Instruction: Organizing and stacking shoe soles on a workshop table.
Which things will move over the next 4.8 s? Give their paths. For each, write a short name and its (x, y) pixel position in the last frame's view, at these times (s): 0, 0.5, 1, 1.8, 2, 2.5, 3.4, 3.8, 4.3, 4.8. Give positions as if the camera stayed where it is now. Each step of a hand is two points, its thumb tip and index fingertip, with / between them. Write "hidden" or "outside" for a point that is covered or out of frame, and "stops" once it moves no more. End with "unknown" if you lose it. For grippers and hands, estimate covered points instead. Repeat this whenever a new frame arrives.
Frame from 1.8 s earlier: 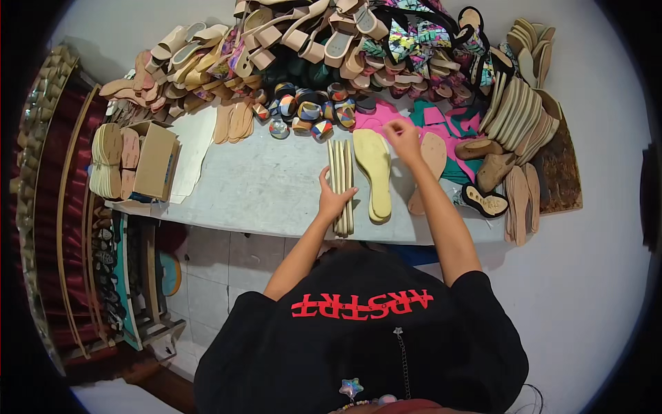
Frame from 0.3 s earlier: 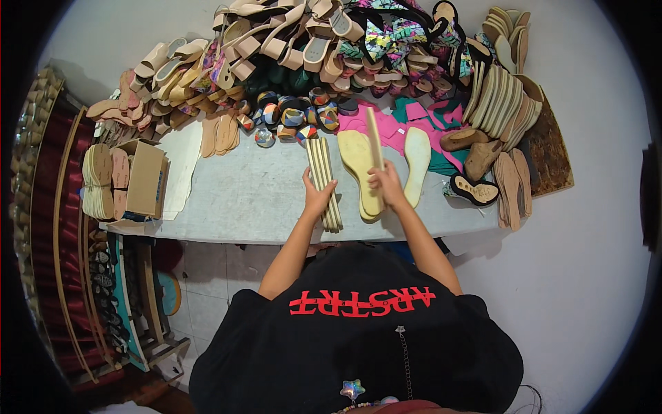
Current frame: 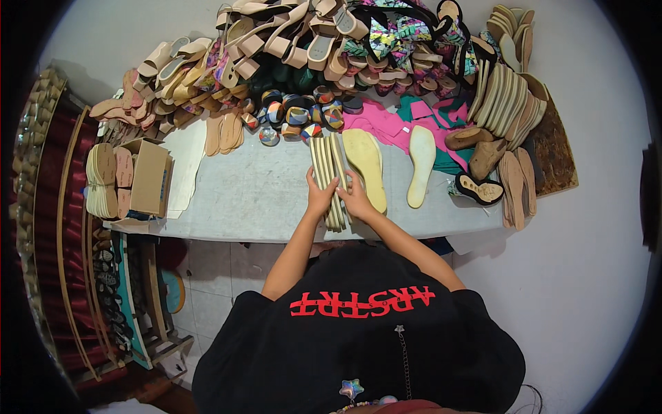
striped bundle of cream soles: (328, 181) (329, 182) (330, 181) (329, 182) (328, 182) (324, 176) (324, 173) (331, 169) (338, 166) (336, 187)
pale cream sole: (421, 164) (421, 164) (423, 162) (367, 165) (364, 164) (366, 164) stops
left hand: (337, 179)/(314, 167) (342, 185)/(314, 169) (342, 185)/(315, 168) (342, 184)/(315, 168) (341, 185)/(314, 169) (337, 181)/(308, 162) (337, 181)/(309, 160) (345, 175)/(317, 154) (349, 172)/(323, 151) (349, 194)/(321, 175)
right hand: (338, 187)/(347, 170) (338, 197)/(338, 178) (418, 179)/(436, 170) (364, 187)/(378, 167) (356, 178)/(385, 151) (354, 170)/(383, 137) (352, 165)/(385, 143) (365, 151)/(385, 145) (381, 148)/(382, 148) (368, 187)/(398, 172)

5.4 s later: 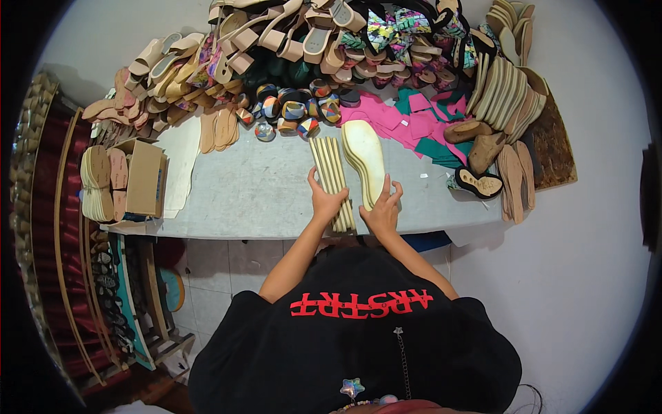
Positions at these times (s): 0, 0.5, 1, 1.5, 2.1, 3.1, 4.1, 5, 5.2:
left hand: (344, 189)/(316, 169) (346, 192)/(318, 169) (345, 190)/(318, 167) (345, 190)/(318, 167) (347, 191)/(320, 168) (348, 190)/(319, 171) (344, 183)/(319, 168) (338, 177)/(318, 168) (348, 182)/(319, 167)
right hand: (365, 208)/(391, 177) (368, 209)/(399, 183) (371, 210)/(403, 188) (372, 207)/(405, 186) (372, 198)/(399, 176) (359, 188)/(375, 170) (341, 191)/(341, 170) (338, 206)/(348, 174) (339, 208)/(347, 174)

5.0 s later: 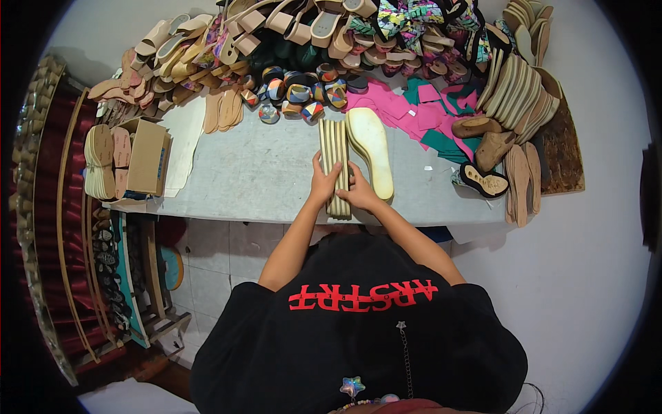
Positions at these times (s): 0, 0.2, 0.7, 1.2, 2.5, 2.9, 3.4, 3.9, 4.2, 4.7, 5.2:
striped bundle of cream soles: (335, 168) (336, 168) (330, 167) (366, 134) (440, 119) (444, 122) (448, 124) (449, 123) (450, 117) (453, 115) (463, 101)
brown-faced cream sole: (550, 82) (550, 82) (550, 82) (550, 82) (548, 61) (546, 66) (551, 48) (545, 39) (541, 41) (566, 39) (516, 43)
left hand: (339, 164)/(320, 153) (349, 170)/(321, 153) (341, 174)/(318, 157) (377, 143)/(354, 121) (448, 134)/(427, 107) (450, 137)/(431, 108) (453, 140)/(434, 112) (455, 138)/(437, 111) (457, 133)/(437, 105) (459, 131)/(440, 104) (470, 120)/(450, 89)
right hand: (338, 194)/(350, 161) (339, 195)/(349, 161) (339, 187)/(343, 168) (445, 140)/(445, 135) (553, 65)/(559, 65) (537, 73)/(539, 74) (559, 57)/(560, 49) (537, 46)/(549, 46) (529, 54)/(545, 55) (551, 49)/(562, 42) (519, 52)/(517, 44)

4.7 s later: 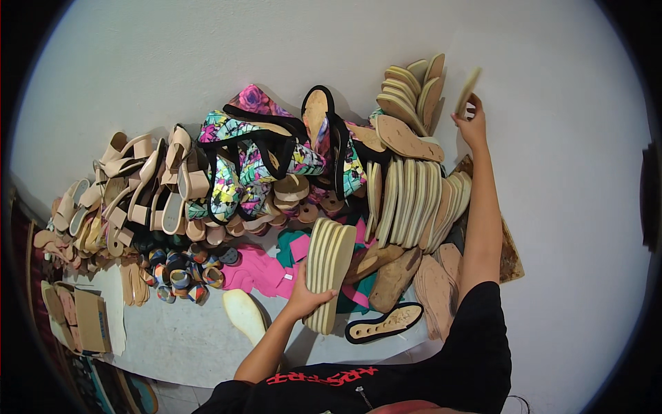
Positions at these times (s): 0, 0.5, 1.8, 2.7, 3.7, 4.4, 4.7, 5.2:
striped bundle of cream soles: (327, 273) (327, 266) (251, 307) (217, 336) (221, 337) (224, 340) stops
brown-faced cream sole: (468, 93) (402, 133) (377, 155) (263, 339) (214, 370) (210, 374) stops
tan-faced cream sole: (408, 140) (403, 140) (395, 128) (291, 303) (285, 313) (293, 309) (289, 308) (235, 333)
pale cream sole: hidden hidden (410, 131) (300, 327) (257, 358) stops
left hand: (334, 295)/(313, 262) (336, 289)/(313, 250) (271, 314)/(237, 276) (233, 335)/(209, 318) (237, 334)/(211, 316) (238, 337)/(215, 320) (237, 337)/(215, 320) (232, 340)/(223, 327)
right hand: (450, 118)/(464, 97) (408, 143)/(407, 130) (399, 153)/(420, 120) (289, 318)/(310, 300) (264, 338)/(276, 316) (304, 323)/(307, 305) (302, 320)/(298, 310) (255, 344)/(258, 327)

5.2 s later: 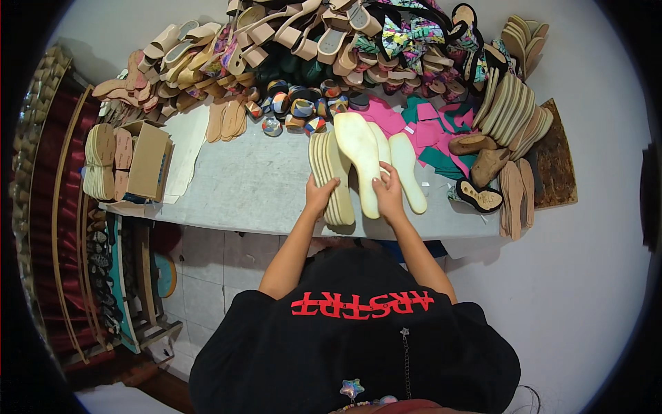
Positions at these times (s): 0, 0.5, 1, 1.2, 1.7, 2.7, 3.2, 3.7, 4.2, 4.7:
striped bundle of cream soles: (331, 178) (314, 176) (302, 178) (297, 178) (301, 175) (299, 158) stops
tan-faced cream sole: (361, 160) (351, 173) (341, 181) (341, 182) (336, 175) (376, 162) (375, 160) (374, 157) (388, 178) (388, 178)
pale cream sole: (408, 171) (408, 171) (408, 171) (408, 171) (408, 171) (405, 169) (375, 140) (300, 167) (296, 151) (296, 151)
left hand: (337, 181)/(325, 170) (314, 181)/(292, 166) (311, 190)/(282, 169) (306, 187)/(280, 171) (299, 182)/(297, 176) (379, 190)/(381, 167) (366, 161)/(363, 155) (295, 179)/(281, 163) (413, 136)/(408, 115) (509, 99)/(517, 75)
right hand: (373, 179)/(379, 164) (349, 197)/(366, 177) (338, 206)/(357, 185) (339, 207)/(357, 185) (332, 202)/(353, 178) (405, 193)/(419, 180) (372, 181)/(389, 160) (360, 179)/(369, 163) (456, 160)/(462, 152) (524, 102)/(529, 95)

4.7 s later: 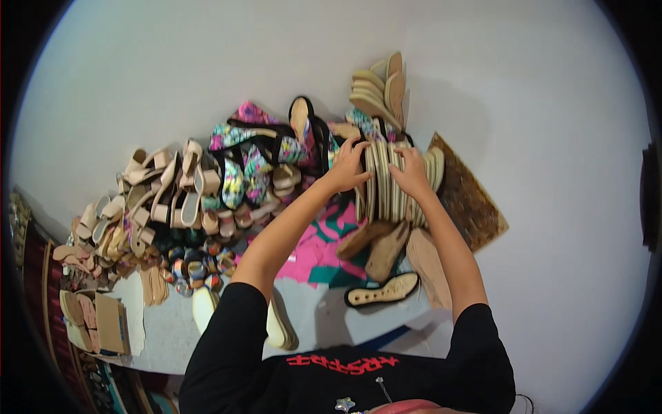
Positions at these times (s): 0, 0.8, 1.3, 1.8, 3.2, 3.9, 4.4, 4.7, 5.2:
left hand: (371, 176)/(369, 144) (361, 111)/(354, 84) (355, 106)/(351, 83) (355, 105)/(353, 85) (352, 97)/(358, 76) (354, 98)/(358, 72) (351, 100)/(354, 76) stops
right hand: (392, 166)/(397, 153) (374, 129)/(382, 103) (377, 130)/(385, 105) (377, 100)/(372, 84) (394, 106)/(388, 92) (391, 100)/(403, 74) (412, 104)/(398, 80) (404, 107)/(399, 84) (427, 123)/(420, 109)

